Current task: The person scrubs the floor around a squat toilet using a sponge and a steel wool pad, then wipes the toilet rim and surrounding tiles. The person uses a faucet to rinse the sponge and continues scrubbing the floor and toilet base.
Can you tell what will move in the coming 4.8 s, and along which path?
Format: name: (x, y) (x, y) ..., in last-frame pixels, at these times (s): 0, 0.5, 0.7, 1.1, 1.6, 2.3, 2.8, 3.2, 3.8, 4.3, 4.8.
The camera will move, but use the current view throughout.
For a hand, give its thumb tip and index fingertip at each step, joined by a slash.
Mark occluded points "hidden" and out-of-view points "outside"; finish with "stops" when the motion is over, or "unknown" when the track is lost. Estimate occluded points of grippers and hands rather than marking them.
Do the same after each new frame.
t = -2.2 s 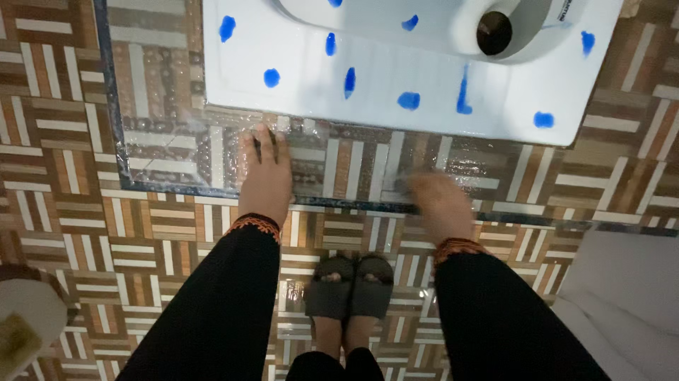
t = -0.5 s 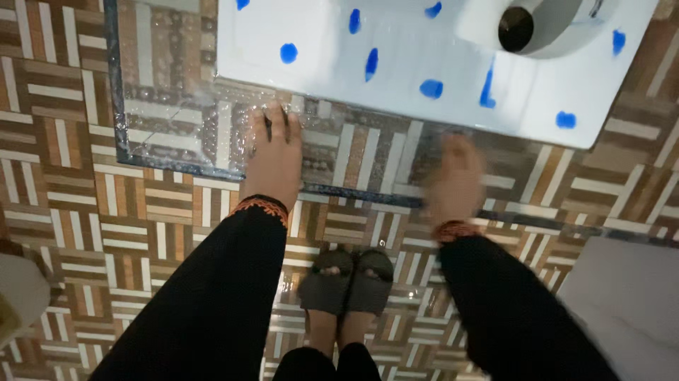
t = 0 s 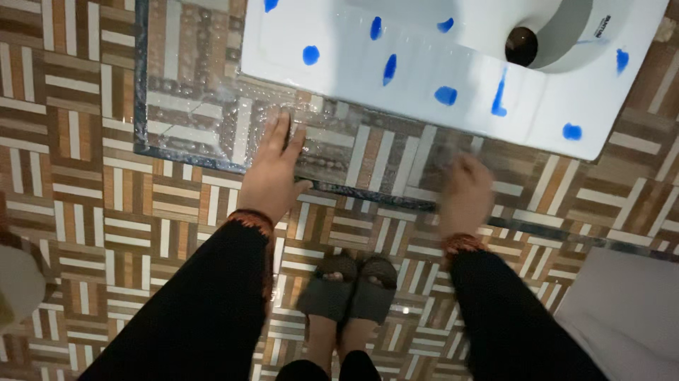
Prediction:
grey steel wool scrubbing pad: (458, 161) (434, 171) (316, 161) (361, 176) (364, 184) (273, 172) (290, 182) (476, 184) (508, 189) (531, 163) (525, 202)
left hand: (308, 188)/(301, 130) (245, 175)/(248, 126) (246, 155)/(246, 120) (247, 154)/(247, 124) (243, 159)/(248, 123) (245, 159)/(245, 125) (248, 153)/(245, 130) (245, 158)/(242, 128) (277, 172)/(294, 111) (346, 173)/(368, 129) (352, 185)/(367, 128)
right hand: (452, 166)/(455, 159) (425, 190)/(421, 174) (334, 177)/(328, 168) (366, 193)/(356, 184) (371, 217)/(356, 202) (297, 196)/(283, 187) (310, 200)/(298, 192) (462, 194)/(458, 180) (500, 187)/(497, 180) (518, 162)/(518, 154) (513, 204)/(504, 210)

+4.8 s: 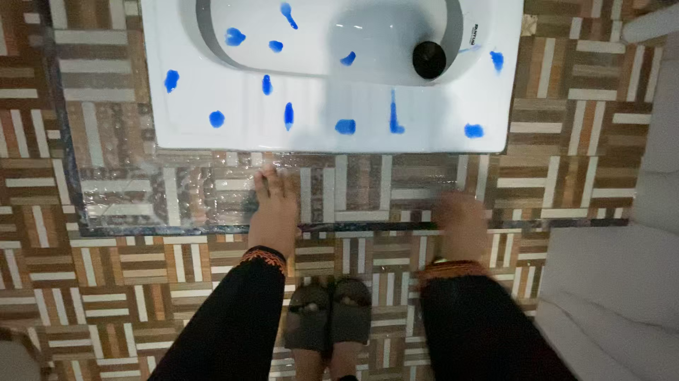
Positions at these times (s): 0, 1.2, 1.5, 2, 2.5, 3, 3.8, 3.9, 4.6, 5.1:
grey steel wool scrubbing pad: (450, 201) (415, 211) (403, 206) (427, 221) (426, 225) (364, 218) (450, 196) (402, 189) (368, 158) (351, 154)
left hand: (284, 221)/(283, 169) (284, 227)/(280, 170) (275, 216)/(282, 170) (288, 229)/(281, 171) (289, 229)/(282, 171) (283, 227)/(281, 176) (321, 228)/(284, 175) (331, 220)/(285, 175) (326, 214)/(279, 171) (322, 216)/(281, 174)
right hand: (439, 205)/(434, 212) (411, 228)/(396, 219) (421, 228)/(407, 221) (442, 235)/(428, 227) (441, 241)/(428, 235) (375, 234)/(363, 224) (444, 198)/(444, 193) (395, 198)/(393, 191) (370, 167)/(372, 168) (353, 164)/(347, 162)

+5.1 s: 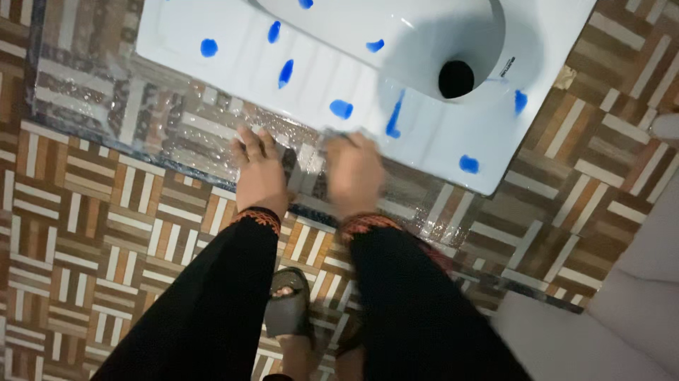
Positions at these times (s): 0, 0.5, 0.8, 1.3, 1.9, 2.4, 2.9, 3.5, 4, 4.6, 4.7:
grey steel wool scrubbing pad: (339, 142) (436, 188) (510, 229) (432, 244) (501, 270) (529, 251) (543, 239) (504, 223) (496, 231) (576, 300) (591, 261)
left hand: (287, 193)/(260, 134) (286, 190)/(261, 127) (293, 196)/(260, 125) (300, 204)/(272, 137) (345, 233)/(346, 163) (346, 233)/(345, 164) (345, 231)/(348, 170) (389, 238)/(382, 175) (391, 242)/(383, 178) (379, 219)/(388, 173) (379, 210)/(391, 167)
right hand: (337, 152)/(333, 148) (430, 192)/(431, 190) (491, 220)/(488, 222) (427, 257)/(426, 247) (492, 267)/(493, 264) (516, 250)/(513, 247) (529, 247)/(526, 242) (506, 245)/(502, 241) (503, 253)/(501, 242) (575, 274)/(573, 267) (587, 274)/(582, 269)

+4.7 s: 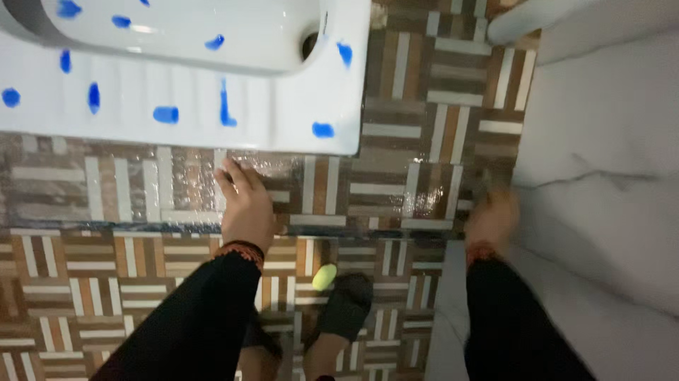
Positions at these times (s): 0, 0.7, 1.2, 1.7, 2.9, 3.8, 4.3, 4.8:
grey steel wool scrubbing pad: (491, 188) (438, 239) (331, 269) (326, 279) (328, 286) (377, 203) (387, 191) (395, 185)
left hand: (259, 205)/(241, 161) (267, 211)/(245, 168) (262, 201)/(250, 164) (284, 227)/(244, 166) (261, 202)/(250, 163) (258, 203)/(243, 167) (278, 229)/(244, 171) (283, 234)/(244, 172)
right hand: (490, 202)/(487, 198) (449, 243)/(452, 234) (325, 302)/(319, 286) (325, 298)/(320, 283) (324, 297)/(322, 281) (367, 224)/(370, 211) (383, 220)/(371, 188) (390, 210)/(386, 179)

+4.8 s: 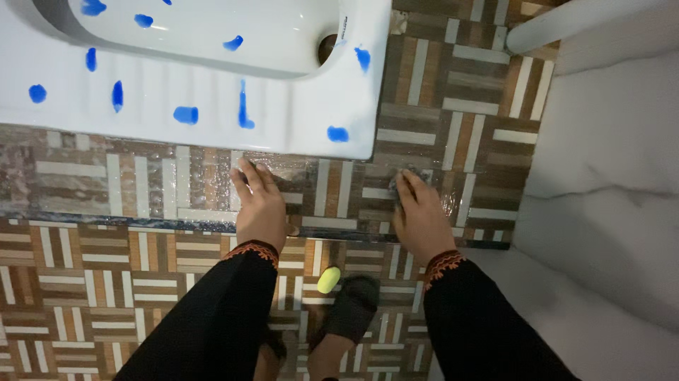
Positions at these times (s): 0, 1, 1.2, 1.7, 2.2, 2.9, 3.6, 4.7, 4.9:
grey steel wool scrubbing pad: (408, 183) (413, 113) (397, 176) (389, 147) (445, 141) (323, 187) (445, 208) (307, 197) (323, 168)
left hand: (293, 228)/(258, 165) (279, 216)/(259, 168) (273, 213)/(260, 167) (259, 204)/(260, 165) (267, 205)/(259, 166) (275, 202)/(267, 163) (277, 210)/(262, 165) (264, 203)/(258, 162) (268, 209)/(257, 164)
right hand: (402, 209)/(400, 177) (405, 135)/(404, 122) (388, 163)/(387, 157) (385, 145)/(374, 128) (424, 163)/(423, 161) (333, 203)/(327, 185) (413, 204)/(416, 207) (308, 202)/(299, 193) (315, 200)/(311, 192)

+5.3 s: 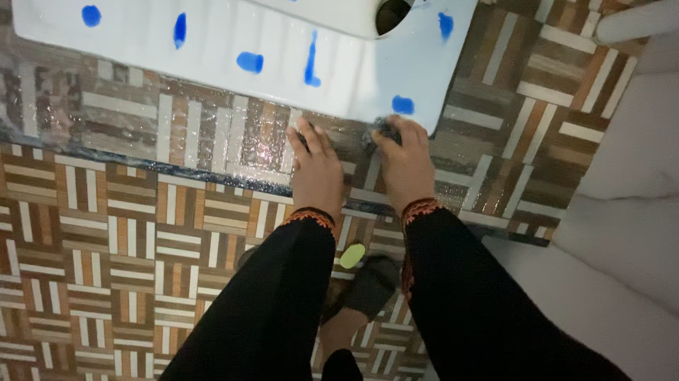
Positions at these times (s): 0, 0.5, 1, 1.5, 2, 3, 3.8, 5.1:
grey steel wool scrubbing pad: (384, 133) (397, 149) (403, 199) (432, 169) (520, 175) (552, 204) (532, 172) (463, 185)
left hand: (318, 171)/(315, 127) (319, 167)/(317, 125) (325, 185)/(316, 126) (321, 174)/(317, 127) (329, 182)/(320, 130) (386, 177)/(400, 145) (389, 179)/(403, 145) (396, 175)/(406, 142)
right hand: (376, 167)/(371, 155) (390, 171)/(390, 156) (393, 185)/(396, 176) (420, 176)/(417, 167) (490, 183)/(497, 175) (497, 215)/(555, 201) (486, 199)/(546, 179) (429, 212)/(470, 185)

